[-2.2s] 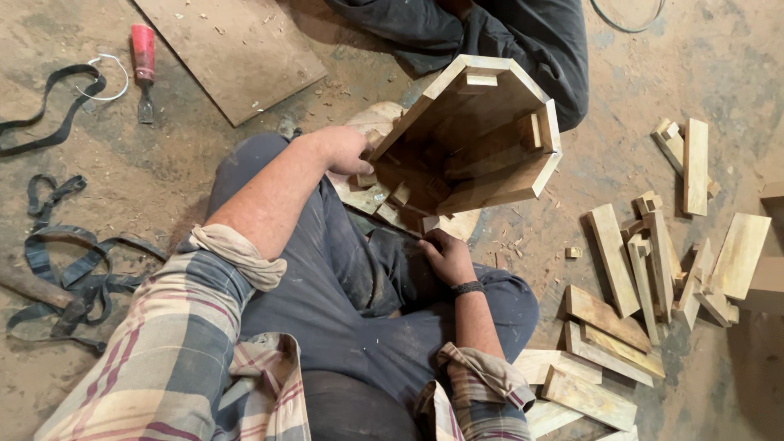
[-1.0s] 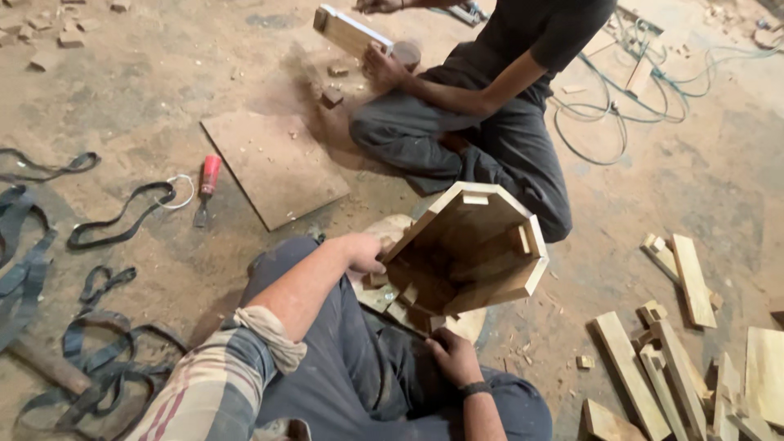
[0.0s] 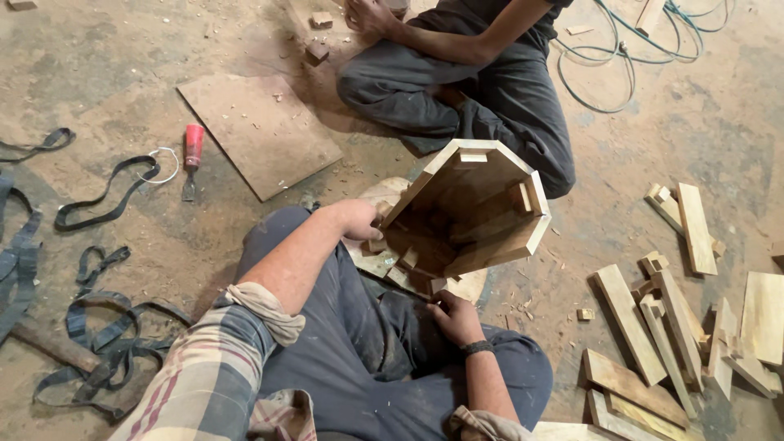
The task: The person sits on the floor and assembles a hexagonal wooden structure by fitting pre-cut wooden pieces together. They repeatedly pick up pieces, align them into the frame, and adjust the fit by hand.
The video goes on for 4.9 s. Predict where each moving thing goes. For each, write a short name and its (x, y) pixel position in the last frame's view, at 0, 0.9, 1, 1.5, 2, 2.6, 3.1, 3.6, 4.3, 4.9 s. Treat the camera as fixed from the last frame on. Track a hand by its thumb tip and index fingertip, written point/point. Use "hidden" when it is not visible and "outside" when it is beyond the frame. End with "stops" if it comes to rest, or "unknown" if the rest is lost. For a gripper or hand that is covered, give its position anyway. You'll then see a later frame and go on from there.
wooden plank with end blocks: outside outside outside (421, 93) (317, 89) (466, 223) (461, 244) (449, 248) (422, 231) (426, 219)
left hand: (379, 239)/(378, 227) (378, 232)/(374, 224) (373, 207)/(366, 203) (411, 101)/(398, 60) (276, 98)/(290, 88) (430, 216)/(420, 220) (419, 266)/(417, 210) (363, 190)/(344, 161) (366, 191)/(352, 163) (398, 227)/(395, 190)
right hand: (430, 307)/(434, 301) (433, 307)/(433, 301) (433, 307)/(433, 302) (432, 309)/(435, 302) (442, 299)/(442, 298) (635, 311)/(584, 271) (542, 271)/(533, 248) (488, 244)/(489, 239) (453, 222)/(453, 219) (446, 204)/(450, 211)

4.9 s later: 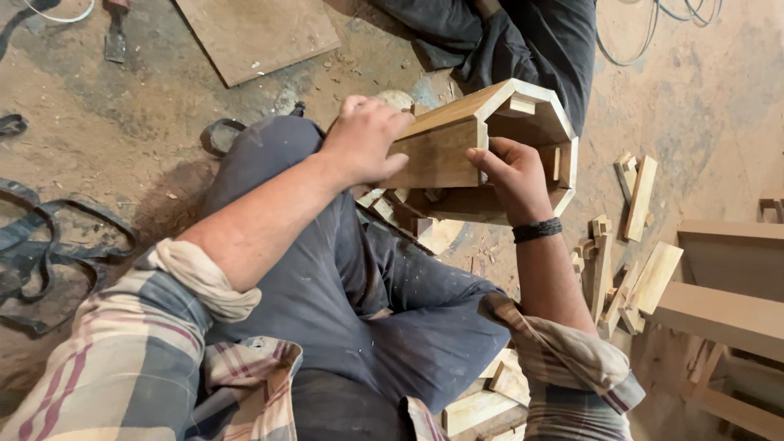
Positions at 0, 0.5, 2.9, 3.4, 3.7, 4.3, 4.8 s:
wooden plank with end blocks: (435, 157) (449, 148) hidden hidden hidden hidden hidden
plain bevelled wooden plank: hidden hidden (552, 421) (579, 424) (549, 376) (459, 231) (455, 203)
left hand: (404, 161)/(408, 114) (424, 184)/(430, 120) unknown
right hand: (473, 152)/(470, 159) (467, 145)/(469, 160) outside outside unknown

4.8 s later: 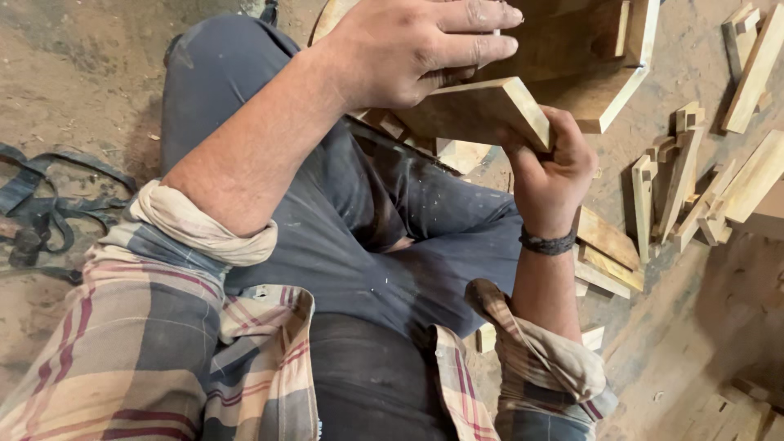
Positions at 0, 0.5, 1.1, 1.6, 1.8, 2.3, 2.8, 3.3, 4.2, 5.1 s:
wooden plank with end blocks: hidden hidden hidden (449, 31) (448, 33) (453, 38) (440, 40) (438, 44) (439, 44) (444, 62)
plain bevelled wooden plank: (472, 113) (458, 107) (461, 107) (437, 108) (435, 110) (438, 110) (440, 105) (441, 108) (442, 113) (457, 128)
polygonal wooden frame: (551, 61) (551, 61) (551, 61) (551, 61) (551, 61) (551, 61) (551, 61) (525, 27) (525, 20) (524, 39)
left hand: (466, 74)/(500, 51) (465, 65)/(502, 51) (466, 71)/(502, 52) (424, 59)/outside (409, 64)/outside (407, 64)/outside outside outside outside outside/(497, 4)
right hand: (511, 134)/(525, 111) (498, 128)/(509, 105) (491, 120)/(511, 92) (475, 90)/(493, 40) (475, 84)/(487, 40) (479, 88)/(490, 48) (485, 82)/(491, 37) (488, 85)/(490, 42) (491, 84)/(496, 46) (502, 92)/(504, 54)

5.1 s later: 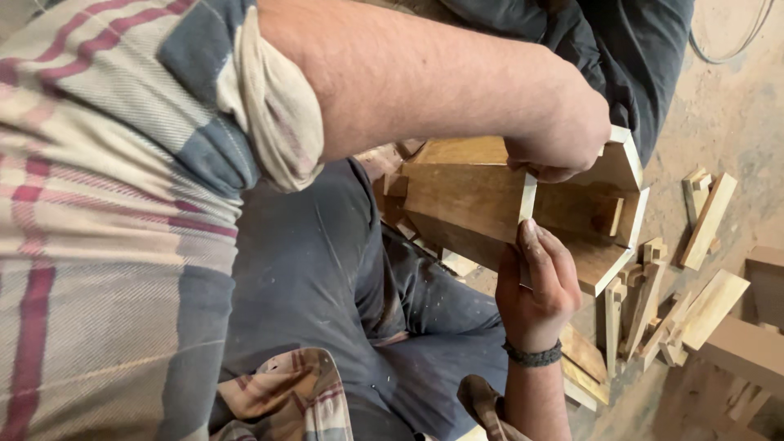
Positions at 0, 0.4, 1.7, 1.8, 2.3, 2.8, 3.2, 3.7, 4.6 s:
wooden plank with end blocks: (468, 200) (461, 191) (487, 180) (487, 179) (455, 162) (466, 176) (496, 197) (498, 201) (502, 206)
plain bevelled wooden plank: (466, 243) (457, 238) (436, 210) (445, 209) (445, 209) (428, 205) (476, 248) (476, 255) (481, 255)
left hand: (513, 157)/(521, 173) (515, 145)/(534, 161) (468, 196)/(520, 151) (464, 195)/(518, 151) (428, 149)/(451, 89) (428, 225)/(476, 130) (463, 242)/(522, 149) (476, 249)/(499, 145) (486, 250)/(496, 147)
right hand: (519, 245)/(526, 222) (512, 243)/(521, 221) (485, 231)/(524, 211) (500, 247)/(543, 227) (427, 258)/(448, 238) (422, 223)/(422, 207) (431, 213)/(425, 195) (415, 203)/(410, 182) (401, 205)/(410, 173)

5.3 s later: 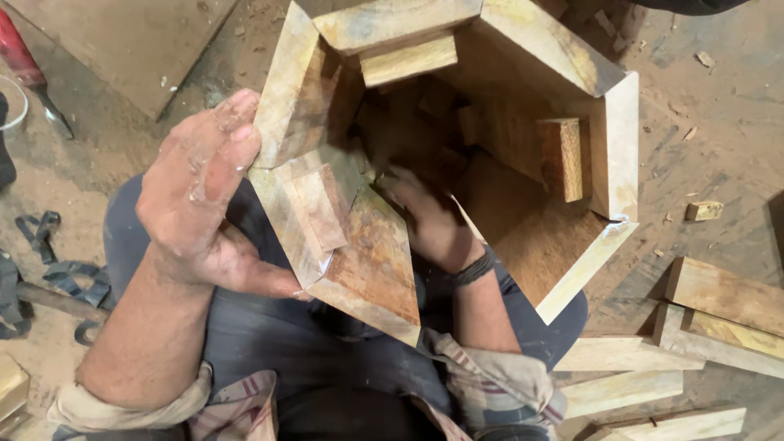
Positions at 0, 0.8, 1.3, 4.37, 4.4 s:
wooden plank with end blocks: (301, 214) (299, 217) (297, 207) (320, 182) (320, 182)
plain bevelled wooden plank: (370, 267) (364, 269) (365, 260) (372, 249) (372, 249)
left hand: (322, 278)/(253, 134) (313, 290)/(249, 134) (311, 279)/(249, 129) (219, 106)/(208, 98) (219, 106)/(208, 98)
right hand: (386, 216)/(381, 177) (370, 219)/(375, 188) (370, 217)/(373, 184) (295, 307)/(294, 289) (298, 307)/(296, 289)

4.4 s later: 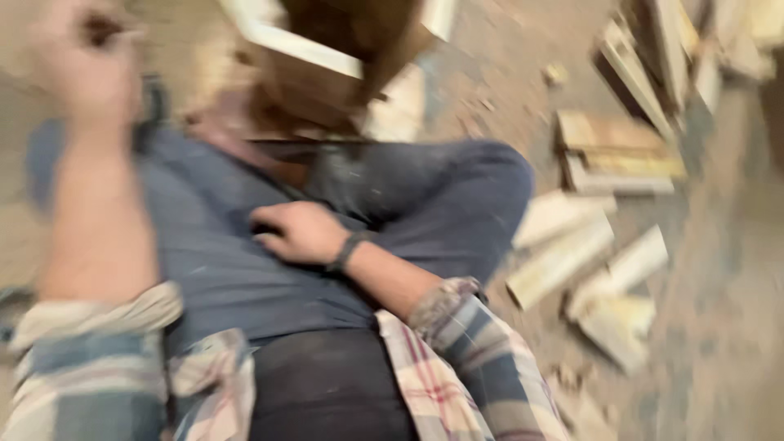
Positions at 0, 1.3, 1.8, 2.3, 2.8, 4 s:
polygonal wooden frame: (337, 49) (337, 49) (337, 49) (337, 49) (337, 49) outside
right hand: (262, 240)/(255, 225) (271, 197)/(267, 187) (272, 195)/(263, 185) (271, 196)/(266, 186) (295, 187)/(293, 174) (355, 140)/(357, 120)

